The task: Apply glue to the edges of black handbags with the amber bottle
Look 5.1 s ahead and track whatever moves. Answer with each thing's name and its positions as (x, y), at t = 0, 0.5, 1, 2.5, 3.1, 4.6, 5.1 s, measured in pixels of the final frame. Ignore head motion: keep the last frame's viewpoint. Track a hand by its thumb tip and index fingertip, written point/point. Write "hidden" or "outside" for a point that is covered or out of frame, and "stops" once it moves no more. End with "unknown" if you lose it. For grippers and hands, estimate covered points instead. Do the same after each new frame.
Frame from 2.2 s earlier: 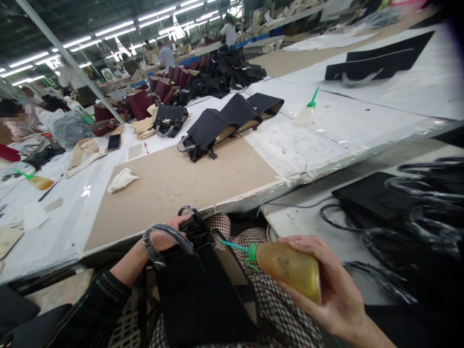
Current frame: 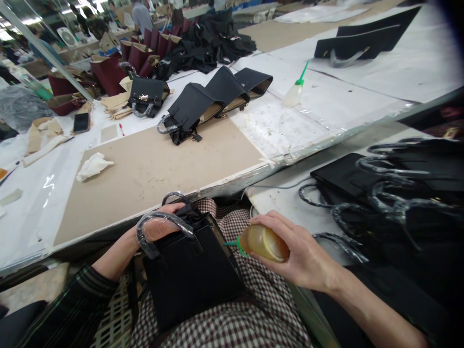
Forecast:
black handbag with plastic-wrapped handles: (188, 270) (190, 268) (189, 267) (198, 295) (196, 308) (204, 303) (204, 301)
amber glue bottle with green nozzle: (262, 244) (267, 249) (278, 240) (270, 258) (270, 260) (286, 287) (281, 272)
left hand: (191, 225)/(191, 219) (195, 225)/(195, 218) (176, 235)/(179, 226) (178, 317)/(189, 308) (182, 345)/(199, 313) (183, 321)/(195, 311) (185, 317)/(197, 310)
right hand: (256, 251)/(251, 223) (261, 258)/(255, 230) (269, 248)/(264, 223) (265, 267)/(266, 239) (265, 259)/(266, 242) (283, 276)/(276, 273) (275, 263)/(274, 257)

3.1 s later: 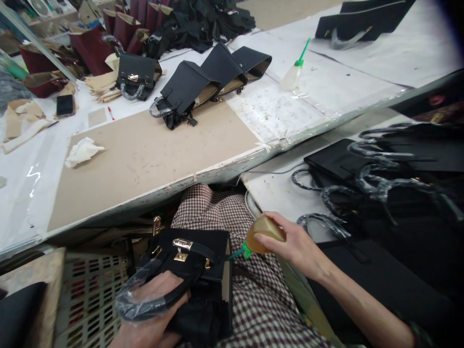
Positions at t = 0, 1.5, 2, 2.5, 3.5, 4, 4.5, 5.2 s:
black handbag with plastic-wrapped handles: (194, 278) (202, 273) (201, 272) (201, 269) (200, 269) (157, 232) (148, 284) (184, 253)
amber glue bottle with green nozzle: (264, 235) (278, 256) (274, 245) (299, 271) (308, 277) (330, 236) (259, 344) (239, 271)
left hand: (182, 309)/(197, 282) (182, 289)/(194, 280) (184, 286)/(195, 279) (182, 284)/(196, 276) (171, 282)/(192, 274) (105, 206)/(116, 195) (101, 296)/(104, 269) (157, 283)/(172, 274)
right hand: (259, 234)/(260, 220) (275, 247)/(269, 246) (269, 237)/(267, 233) (301, 279)/(284, 241) (313, 269)/(287, 243) (333, 230)/(298, 222) (262, 305)/(226, 310) (257, 252)/(243, 241)

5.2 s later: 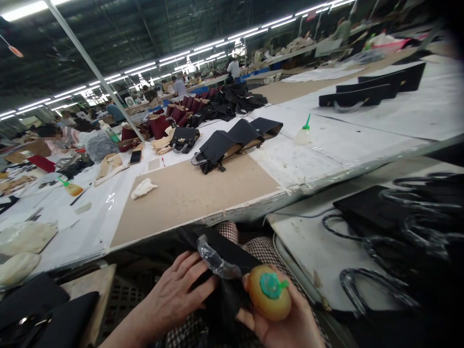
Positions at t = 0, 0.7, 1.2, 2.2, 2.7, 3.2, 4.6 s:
black handbag with plastic-wrapped handles: (223, 269) (226, 249) (222, 257) (222, 255) (203, 251) (219, 278) (226, 284)
amber glue bottle with green nozzle: (269, 293) (274, 280) (288, 249) hidden hidden (276, 254) (274, 243)
left hand: (201, 292)/(214, 283) (214, 277)/(223, 281) (221, 299)/(240, 299) (209, 269)/(213, 276) (186, 219)/(186, 216) unknown
right hand: (282, 275)/(270, 267) (282, 265)/(259, 273) (281, 228)/(259, 251) unknown

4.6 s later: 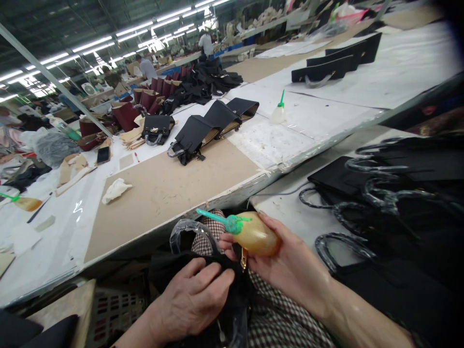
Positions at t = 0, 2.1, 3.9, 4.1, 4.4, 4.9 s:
black handbag with plastic-wrapped handles: (207, 290) (178, 288) (189, 280) (193, 276) (195, 269) (197, 268)
amber glue bottle with green nozzle: (254, 235) (250, 263) hidden (276, 250) (272, 235) (258, 230)
left hand: (220, 290)/(233, 283) (173, 234)/(163, 238) (178, 242)/(188, 229) (173, 234)/(187, 220) (195, 230)/(203, 221) (202, 229)/(207, 220)
right hand: (255, 216)/(231, 225) (249, 287)/(255, 242) unknown

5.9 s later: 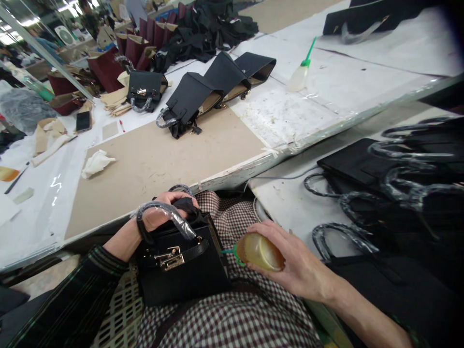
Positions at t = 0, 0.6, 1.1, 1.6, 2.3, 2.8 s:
black handbag with plastic-wrapped handles: (183, 261) (183, 261) (179, 269) (177, 276) (177, 288) (177, 291)
amber glue bottle with green nozzle: (260, 252) (263, 252) (257, 247) (279, 239) (254, 239) (255, 244)
left hand: (188, 215)/(196, 206) (189, 216)/(195, 208) (184, 227)/(194, 218) (171, 281)/(167, 293) (172, 300)/(173, 312) (175, 322)/(184, 329)
right hand: (252, 262)/(248, 231) (255, 263)/(256, 231) (251, 252)/(249, 232) (276, 238)/(278, 221) (245, 244)/(246, 221) (247, 246)/(249, 228)

